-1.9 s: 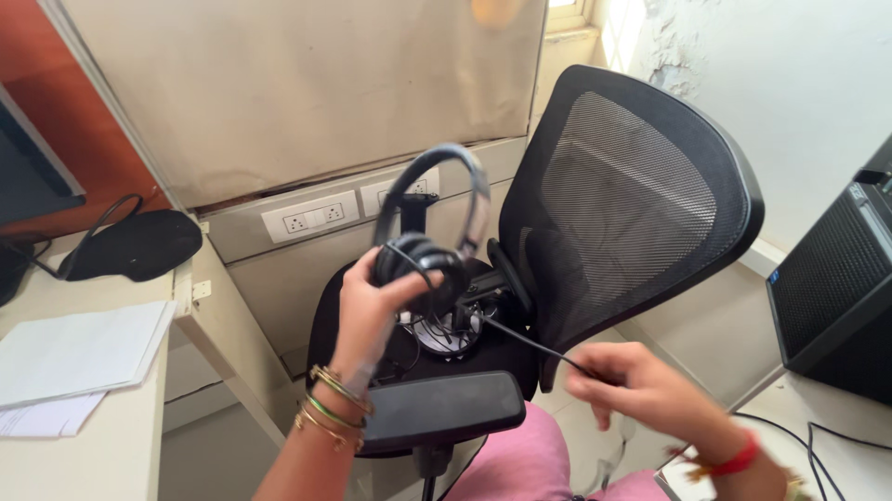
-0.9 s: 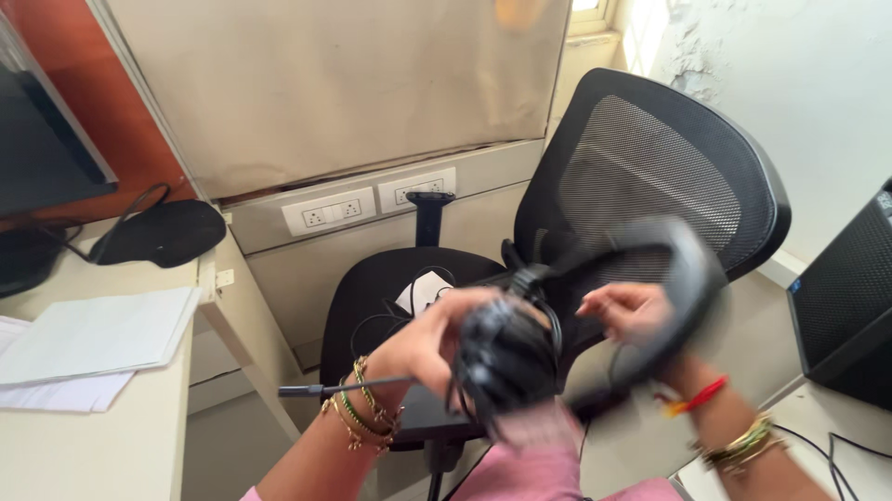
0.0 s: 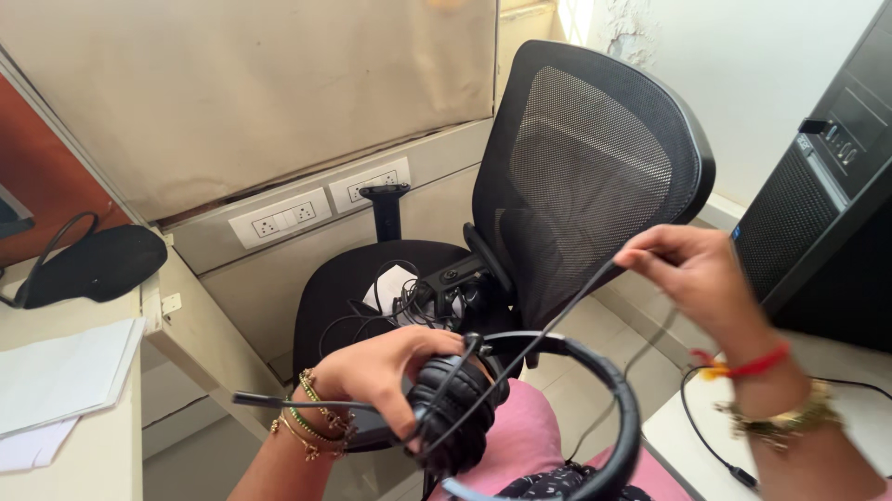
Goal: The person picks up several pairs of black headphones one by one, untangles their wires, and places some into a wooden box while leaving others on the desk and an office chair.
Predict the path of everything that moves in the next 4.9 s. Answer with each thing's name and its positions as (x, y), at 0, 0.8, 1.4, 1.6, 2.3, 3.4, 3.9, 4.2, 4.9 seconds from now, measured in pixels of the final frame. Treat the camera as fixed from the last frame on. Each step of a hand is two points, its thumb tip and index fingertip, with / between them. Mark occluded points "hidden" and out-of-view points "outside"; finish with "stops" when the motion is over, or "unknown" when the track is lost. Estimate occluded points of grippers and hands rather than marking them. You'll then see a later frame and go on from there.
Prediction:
black headset with boom microphone: (495, 411) (363, 235) (501, 393) (439, 270) (470, 323) (479, 299) (450, 285) (444, 289) (440, 279)
left hand: (417, 452)/(478, 392) (371, 275)/(348, 244) (417, 410)/(481, 360) (404, 296)/(435, 251) (447, 348)/(444, 321) (460, 316)/(458, 292) (435, 299)/(428, 270) (451, 288)/(427, 276) (452, 315)/(437, 274)
right hand: (624, 257)/(622, 256) (596, 305)/(585, 315) (589, 263)/(579, 266) (526, 330)/(519, 343) (553, 314)/(557, 303) (506, 254)/(490, 258) (483, 273)/(477, 272) (451, 266)/(453, 267) (459, 267)/(458, 258)

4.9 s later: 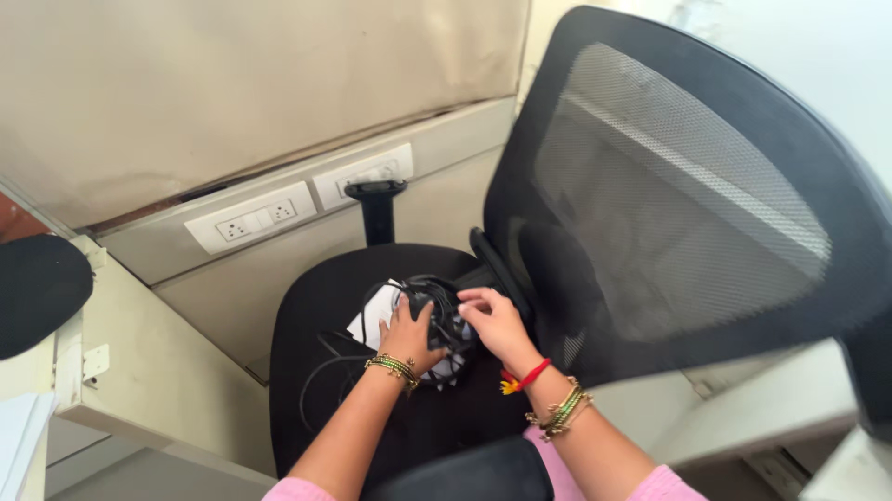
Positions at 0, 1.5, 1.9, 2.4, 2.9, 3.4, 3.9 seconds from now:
black headset with boom microphone: (435, 315) (435, 355) stops
black headphones: hidden outside outside outside (740, 472) (626, 365) (628, 361)
left hand: (445, 359)/(432, 305) outside/(607, 466) outside/(572, 455) outside/(657, 401) outside/(636, 405) (563, 375)/(555, 341) (652, 442)/(582, 354)
right hand: (460, 308)/(459, 294) outside outside outside outside (808, 371)/(789, 397) (750, 361)/(759, 382)

